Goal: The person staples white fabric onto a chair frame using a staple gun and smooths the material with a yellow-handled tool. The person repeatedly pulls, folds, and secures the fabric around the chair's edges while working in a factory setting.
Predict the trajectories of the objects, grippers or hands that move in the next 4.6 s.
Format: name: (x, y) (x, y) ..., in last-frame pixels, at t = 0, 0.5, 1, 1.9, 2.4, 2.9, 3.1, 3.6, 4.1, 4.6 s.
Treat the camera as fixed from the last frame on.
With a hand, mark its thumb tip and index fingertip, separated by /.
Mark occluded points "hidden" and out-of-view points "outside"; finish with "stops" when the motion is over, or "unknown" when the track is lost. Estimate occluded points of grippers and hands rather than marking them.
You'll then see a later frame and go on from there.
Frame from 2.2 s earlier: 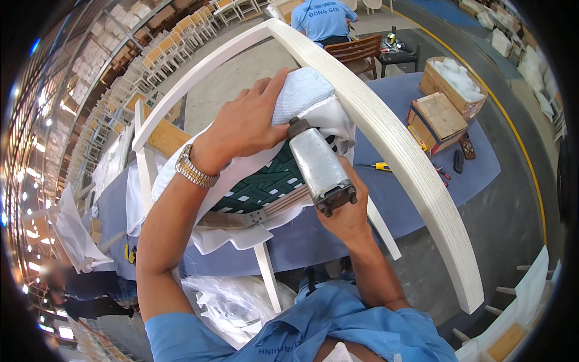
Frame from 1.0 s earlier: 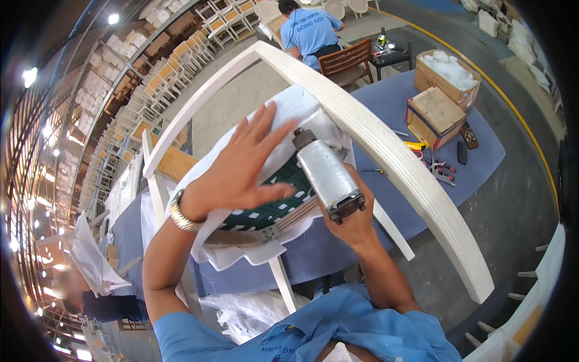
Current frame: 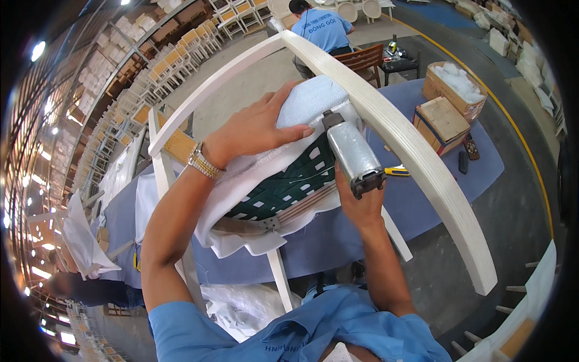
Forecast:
silver pneumatic staple gun: (353, 154) (322, 175) (320, 179) (342, 168) (357, 150) (357, 149) (355, 149) (359, 151) (347, 163) (356, 164)
white wooden armchair with fabric-covered seat: (280, 158) (280, 162) (279, 164) (294, 153) (281, 152) (288, 148) (288, 148) (292, 148) (282, 148) (270, 165)
left hand: (308, 132)/(286, 85) (288, 140)/(285, 84) (282, 142)/(284, 85) (298, 179)/(315, 118) (284, 68)/(283, 81) (340, 96)/(323, 84) (339, 96)/(322, 85) (341, 97)/(326, 87) (326, 85)/(321, 84) (291, 90)/(302, 108)
right hand: (336, 176)/(343, 154) (316, 198)/(328, 160) (314, 198)/(324, 161) (327, 191)/(345, 154) (342, 174)/(357, 141) (345, 169)/(360, 135) (348, 169)/(361, 133) (347, 173)/(360, 140) (335, 188)/(349, 152) (332, 176)/(336, 167)

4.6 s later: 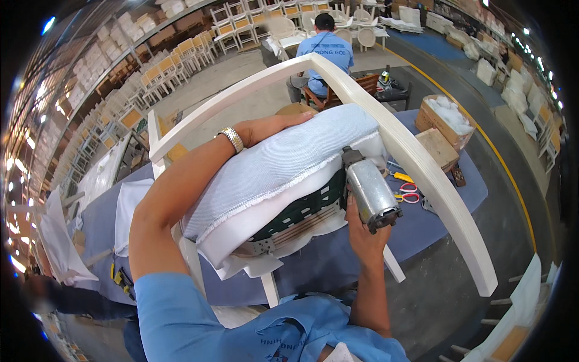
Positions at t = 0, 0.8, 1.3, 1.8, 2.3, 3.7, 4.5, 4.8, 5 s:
silver pneumatic staple gun: (371, 190) (347, 203) (322, 215) (312, 216) (312, 216) (320, 220) (311, 223) (357, 211) (361, 201)
white wooden armchair with fabric-covered seat: (285, 186) (296, 184) (289, 187) (283, 188) (286, 188) (283, 197) (279, 198) (283, 192) (283, 192)
left hand: (315, 112)/(317, 132) (313, 169)/(307, 113) (302, 171)/(308, 111) (287, 172)/(311, 110) (295, 177)/(316, 116) (288, 177)/(299, 116) (280, 182)/(306, 117) (292, 180)/(301, 120) (273, 109)/(277, 112)
right hand: (348, 201)/(351, 192) (330, 222)/(349, 190) (324, 224)/(339, 191) (317, 231)/(331, 198) (314, 233)/(329, 197) (314, 233)/(327, 203) (304, 238)/(318, 203) (331, 219)/(339, 207) (332, 211)/(334, 207)

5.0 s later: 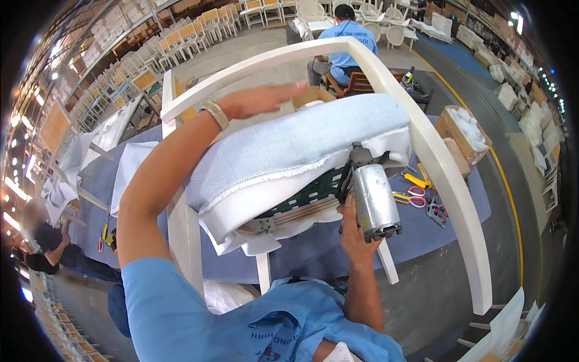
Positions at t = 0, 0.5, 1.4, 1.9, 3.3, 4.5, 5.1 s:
silver pneumatic staple gun: (374, 195) (366, 198) (334, 216) (348, 213) (329, 236) stops
white wooden armchair with fabric-covered seat: (294, 172) (306, 176) (303, 179) (309, 179) (311, 162) (324, 154) (320, 156)
left hand: (304, 84)/(305, 89) (324, 161)/(317, 101) (295, 163)/(323, 101) (309, 176)/(320, 108) (312, 175)/(293, 110) (317, 163)/(288, 100) (313, 161)/(298, 93)
right hand: (347, 201)/(350, 197) (342, 202)/(347, 197) (313, 227)/(327, 198) (336, 234)/(343, 215) (313, 56)/(302, 67) (304, 95)/(290, 88) (461, 174)/(460, 166)

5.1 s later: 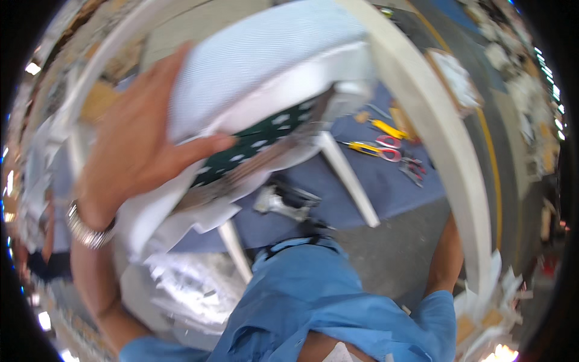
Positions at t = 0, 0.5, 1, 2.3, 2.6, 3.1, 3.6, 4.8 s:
yellow-handled staple remover: (362, 148) (358, 148) (318, 197) (273, 191) (262, 180) (246, 178) (250, 168) (249, 145)
white wooden armchair with fabric-covered seat: (244, 118) (221, 134) (221, 126) (218, 125) (217, 121) (218, 123) (219, 119) (223, 119)
left hand: (216, 141)/(184, 44) (176, 98)/(177, 69) (194, 149)/(176, 54) (189, 152)/(179, 55) (189, 147)/(181, 51) (190, 147)/(179, 53) (188, 149)/(178, 52) (195, 142)/(181, 49)
right hand: (446, 134)/(445, 124) (363, 161)/(368, 151) (317, 219)/(324, 196) (278, 202)/(280, 170) (267, 192)/(266, 166) (257, 186)/(244, 170) (266, 165)/(242, 161) (249, 153)/(254, 144)

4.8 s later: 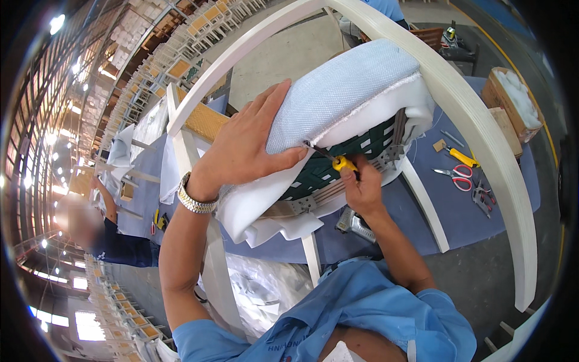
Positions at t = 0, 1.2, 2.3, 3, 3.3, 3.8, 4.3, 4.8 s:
silver pneumatic staple gun: (356, 224) (356, 224) (391, 205) (359, 188) (358, 189) (349, 197) (329, 206) (330, 206)
yellow-handled staple remover: (339, 162) (458, 226) (445, 199) stops
white wooden armchair with fabric-covered seat: (317, 140) (318, 133) (310, 145) (308, 150) (307, 151) (314, 150) (317, 141) (314, 143)
left hand: (298, 154)/(284, 81) (293, 216)/(280, 130) (233, 68)/(248, 53) (287, 88)/(297, 92) (296, 107)/(297, 78) (305, 141)/(291, 79) (291, 148)/(292, 78) (292, 150)/(294, 79)
right hand: (339, 169)/(343, 163) (452, 235)/(457, 232) (368, 214)/(374, 189) (344, 195)/(357, 164) (340, 195)/(355, 164) (340, 202)/(356, 168) (323, 213)/(332, 182) (312, 229)/(331, 175)

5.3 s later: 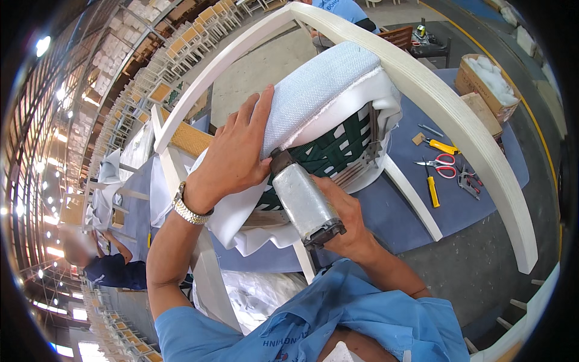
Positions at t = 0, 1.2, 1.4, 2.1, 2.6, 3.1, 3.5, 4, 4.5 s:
silver pneumatic staple gun: (305, 199) (326, 193) (306, 207) (296, 213) (322, 189) (326, 187) (317, 202) (293, 217) (340, 209)
white wooden armchair with fabric-covered seat: (289, 145) (286, 148) (286, 151) (285, 150) (278, 146) (283, 157) (278, 155) (279, 158) (262, 174)
left hand: (267, 157)/(270, 89) (271, 160)/(253, 99) (260, 163)/(250, 100) (257, 167)/(253, 98) (259, 214)/(261, 137) (248, 126)/(248, 109) (265, 171)/(241, 109) (249, 175)/(242, 110) (258, 266)/(239, 212)
right hand: (299, 231)/(303, 177) (307, 216)/(318, 173) (294, 226)/(298, 194) (284, 238)/(292, 188) (301, 217)/(313, 177) (307, 209)/(313, 176) (297, 224)/(304, 188) (284, 232)/(284, 203) (336, 229)/(338, 211)

